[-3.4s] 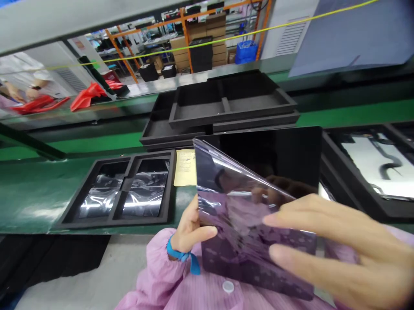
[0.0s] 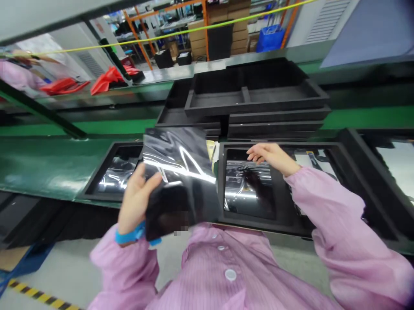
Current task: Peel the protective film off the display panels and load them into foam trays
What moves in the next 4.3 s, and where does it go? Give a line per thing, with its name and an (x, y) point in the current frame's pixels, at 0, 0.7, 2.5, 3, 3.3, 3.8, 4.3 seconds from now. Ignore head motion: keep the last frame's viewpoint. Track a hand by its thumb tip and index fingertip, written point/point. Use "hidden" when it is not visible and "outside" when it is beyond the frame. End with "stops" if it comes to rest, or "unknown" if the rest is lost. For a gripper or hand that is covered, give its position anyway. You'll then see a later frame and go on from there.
display panel with clear film: (181, 181) (158, 168) stops
display panel with clear film: (250, 185) (254, 186) hidden (322, 200) (294, 197) (293, 210) (281, 181)
left hand: (166, 171)/(159, 159) (176, 165)/(173, 155) unknown
right hand: (250, 148)/(246, 155) (244, 204)/(237, 196) unknown

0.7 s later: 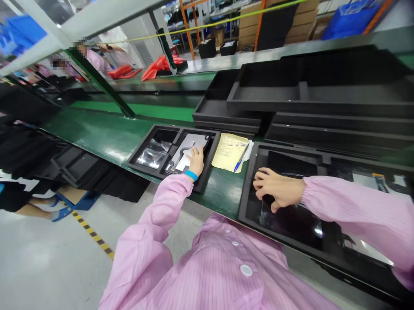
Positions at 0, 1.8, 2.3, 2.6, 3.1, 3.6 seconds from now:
display panel with clear film: (291, 196) hidden outside (373, 223) (376, 237) (348, 199)

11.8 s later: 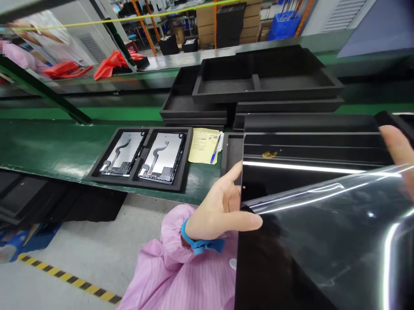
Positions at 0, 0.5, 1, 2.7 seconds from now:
display panel with clear film: (330, 220) (313, 189) (274, 182) (279, 166)
left hand: (277, 220)/(272, 157) (259, 220)/(250, 155) (229, 196)/(224, 153) (225, 143)/(231, 128)

